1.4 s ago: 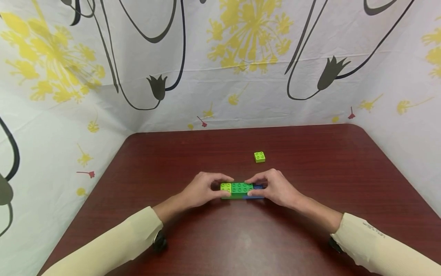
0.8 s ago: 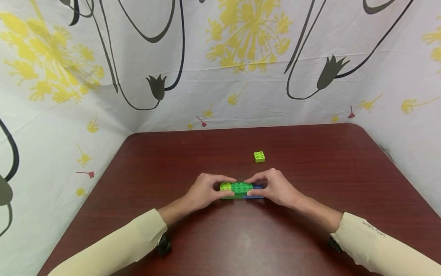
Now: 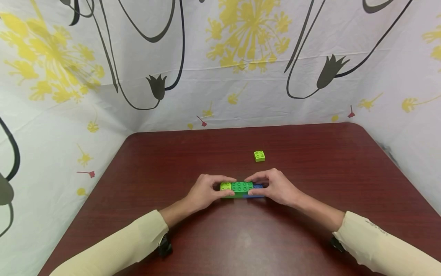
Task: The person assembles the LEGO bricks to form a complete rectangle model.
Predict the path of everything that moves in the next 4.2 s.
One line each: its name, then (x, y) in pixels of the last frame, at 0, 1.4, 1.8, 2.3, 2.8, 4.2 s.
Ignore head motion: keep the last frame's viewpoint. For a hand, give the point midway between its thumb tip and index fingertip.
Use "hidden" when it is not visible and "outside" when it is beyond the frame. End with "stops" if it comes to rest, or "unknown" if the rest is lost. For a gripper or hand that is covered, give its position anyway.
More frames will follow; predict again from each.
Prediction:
right hand: (251, 189) (264, 154) (264, 152) (263, 153) (263, 153) (265, 159)

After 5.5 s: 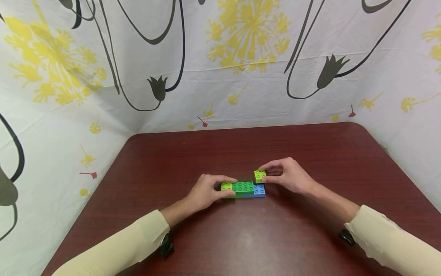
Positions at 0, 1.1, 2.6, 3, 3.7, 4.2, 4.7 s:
small lime green square brick: (260, 176) (259, 186) stops
right hand: (265, 177) (263, 186) stops

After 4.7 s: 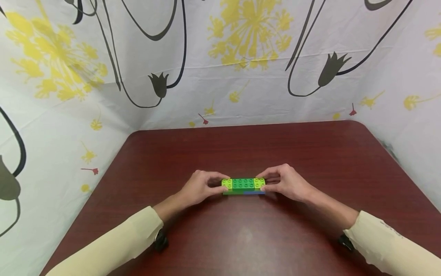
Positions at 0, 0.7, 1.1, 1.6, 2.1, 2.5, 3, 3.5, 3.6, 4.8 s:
small lime green square brick: (259, 184) (260, 183) (259, 184) (259, 184) (259, 184) (260, 183) (259, 177) (258, 171) (258, 170) (257, 164)
green, blue and lime brick assembly: (243, 186) (243, 186) (243, 186) (243, 186) (243, 186) (243, 185) (243, 180) (242, 175) (242, 174) (243, 168)
left hand: (233, 185) (231, 184) (230, 184) (229, 184) (229, 184) (229, 184) (228, 179) (227, 172) (227, 171) (229, 166)
right hand: (263, 185) (263, 183) (264, 184) (264, 185) (264, 186) (265, 184) (266, 177) (265, 171) stops

